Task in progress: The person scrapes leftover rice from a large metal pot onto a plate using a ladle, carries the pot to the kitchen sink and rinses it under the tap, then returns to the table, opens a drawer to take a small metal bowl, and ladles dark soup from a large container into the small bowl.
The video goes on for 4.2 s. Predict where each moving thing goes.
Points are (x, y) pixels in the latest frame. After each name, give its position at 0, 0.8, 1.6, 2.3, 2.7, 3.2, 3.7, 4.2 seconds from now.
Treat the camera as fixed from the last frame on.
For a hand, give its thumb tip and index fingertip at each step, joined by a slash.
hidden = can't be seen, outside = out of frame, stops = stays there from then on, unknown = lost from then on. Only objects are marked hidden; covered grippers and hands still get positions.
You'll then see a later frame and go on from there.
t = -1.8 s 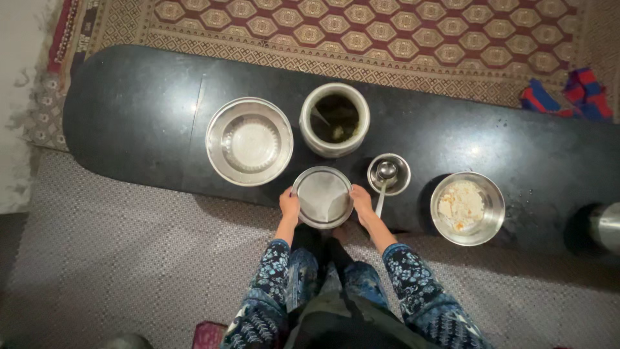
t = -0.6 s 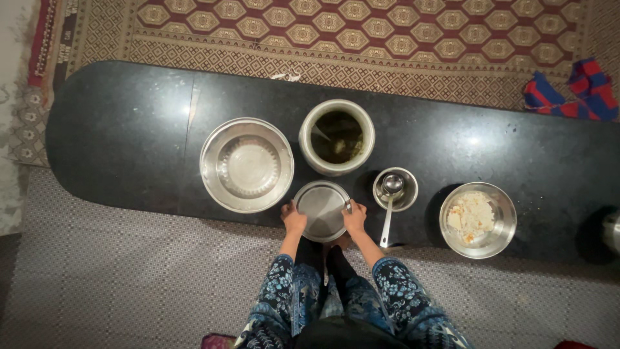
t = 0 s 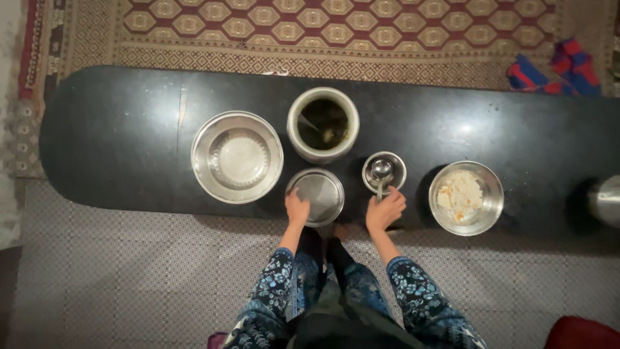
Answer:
steel ladle with flat shiny handle: (380, 186) (382, 187) (324, 200) (327, 198) stops
left hand: (307, 196)/(297, 184) (319, 200)/(319, 187) (301, 207)/(299, 197) (308, 185)/(307, 178) (302, 145)/(297, 137) (305, 148)/(297, 134) (305, 142)/(294, 126) (302, 146)/(292, 130)
right hand: (373, 199)/(390, 190) (381, 206)/(376, 207) (335, 217)/(340, 211) (349, 206)/(350, 193) (328, 137)/(328, 128) (312, 130)/(317, 127) (336, 106)/(336, 112) (320, 140)/(319, 138)

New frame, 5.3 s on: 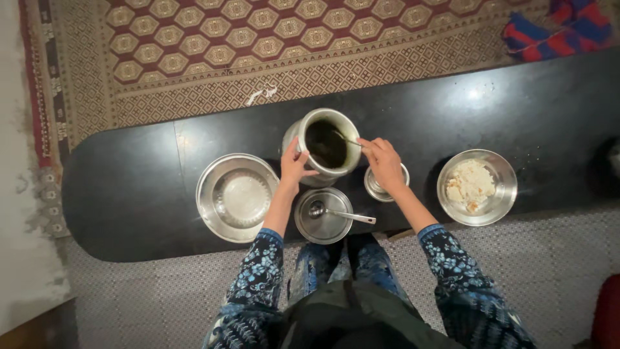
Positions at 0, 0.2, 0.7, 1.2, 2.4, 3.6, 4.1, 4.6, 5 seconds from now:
large metal soup pot: (323, 145) (323, 148) (328, 148) (325, 153) (318, 157) (316, 160) (329, 160) (334, 161) (340, 159)
thin-handled steel serving ladle: (345, 140) (339, 136) (343, 165) hidden (326, 166) hidden (342, 161) (342, 175) (346, 179)
left hand: (307, 153)/(299, 138) (308, 155)/(301, 138) (316, 155)/(310, 138) (309, 159)/(305, 141) (295, 164)/(292, 146) (289, 168)/(286, 150) (314, 169)/(312, 152) (323, 171)/(319, 153) (334, 169)/(332, 151)
right hand: (364, 150)/(358, 140) (353, 151)/(342, 141) (355, 173)/(347, 167) (349, 169)/(341, 165) (340, 173)/(327, 166) (338, 179)/(324, 178) (359, 163)/(348, 156) (353, 177)/(352, 174) (359, 176)/(354, 181)

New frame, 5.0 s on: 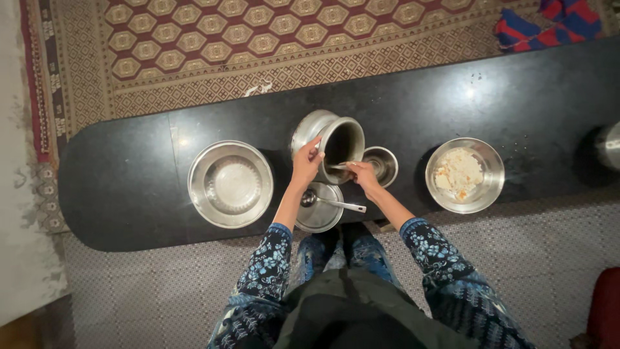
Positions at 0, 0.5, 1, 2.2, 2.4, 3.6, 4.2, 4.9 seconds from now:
thin-handled steel serving ladle: (336, 167) (350, 162) (363, 161) (388, 180) (401, 176) (330, 174) (349, 156) (400, 179)
left hand: (323, 156)/(321, 138) (332, 155)/(329, 137) (337, 154)/(337, 135) (331, 151)/(331, 132) (329, 152)/(329, 134) (318, 164)/(319, 146) (332, 159)/(332, 141) (338, 151)/(338, 132)
right hand: (348, 164)/(344, 169) (370, 164)/(364, 165) (391, 170)/(382, 168) (394, 196)/(394, 186) (419, 191)/(414, 188) (341, 174)/(336, 178) (368, 166)/(363, 169) (417, 197)/(415, 192)

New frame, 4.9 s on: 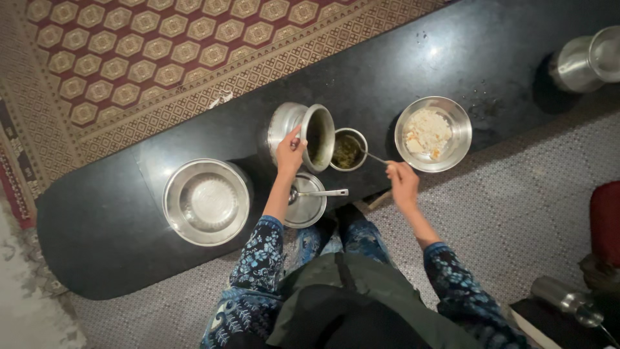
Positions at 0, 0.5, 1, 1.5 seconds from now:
large metal soup pot: (301, 137) (297, 136) (283, 142) (277, 144)
thin-handled steel serving ladle: (370, 155) (369, 154) (308, 138) (294, 160)
left hand: (304, 143)/(299, 125) (297, 144)/(292, 127) (268, 152)/(264, 137) (259, 158)/(253, 142)
right hand: (390, 168)/(387, 165) (388, 165)/(386, 162) (313, 140)/(313, 135) (296, 160)/(297, 160)

